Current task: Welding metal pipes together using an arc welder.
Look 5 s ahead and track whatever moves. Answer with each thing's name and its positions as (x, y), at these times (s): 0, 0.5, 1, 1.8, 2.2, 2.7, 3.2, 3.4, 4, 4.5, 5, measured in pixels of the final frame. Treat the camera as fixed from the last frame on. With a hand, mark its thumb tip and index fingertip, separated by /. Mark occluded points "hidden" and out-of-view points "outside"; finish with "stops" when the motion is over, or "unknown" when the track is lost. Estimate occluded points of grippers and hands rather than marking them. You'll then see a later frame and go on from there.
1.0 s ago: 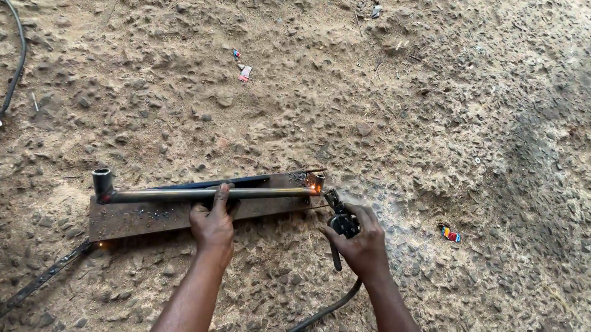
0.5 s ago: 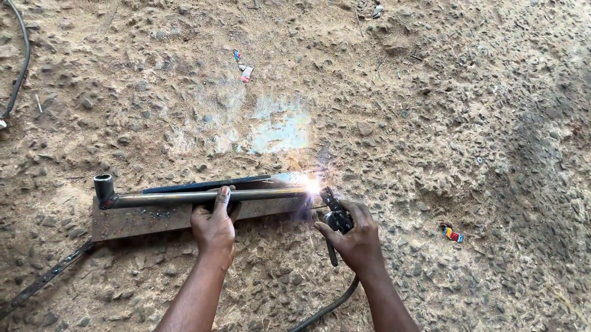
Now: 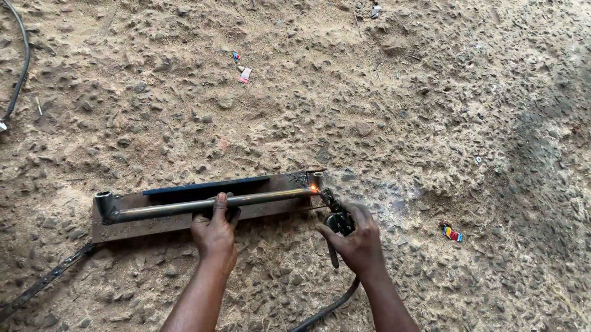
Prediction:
metal pipe with short end stubs: (211, 204) (211, 207) (212, 209) (213, 214) stops
left hand: (223, 198)/(217, 210) (223, 199)/(217, 209) (224, 201)/(214, 214) (221, 204)/(215, 214) (222, 203)/(218, 225) stops

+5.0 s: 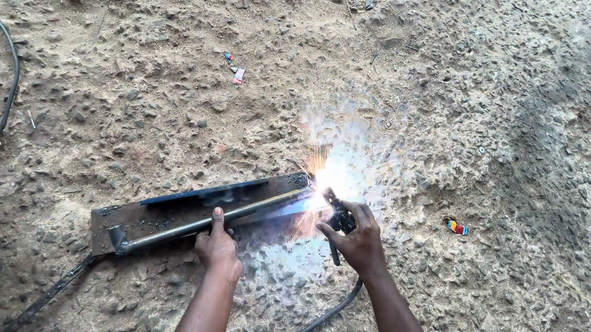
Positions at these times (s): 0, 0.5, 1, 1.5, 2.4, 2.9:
metal pipe with short end stubs: (215, 219) (216, 219) (216, 218) (220, 214) (191, 216) (207, 221)
black welding electrode holder: (341, 218) (343, 218) (356, 218) (409, 257) (421, 249) (427, 244)
left hand: (219, 210)/(220, 228) (218, 208)/(222, 228) (220, 206)/(222, 229) (212, 204)/(217, 226) (177, 208)/(193, 222) (194, 218)/(198, 237)
right hand: (320, 228)/(342, 205) (323, 228)/(344, 206) (335, 227)/(356, 206) (395, 254)/(402, 252) unknown

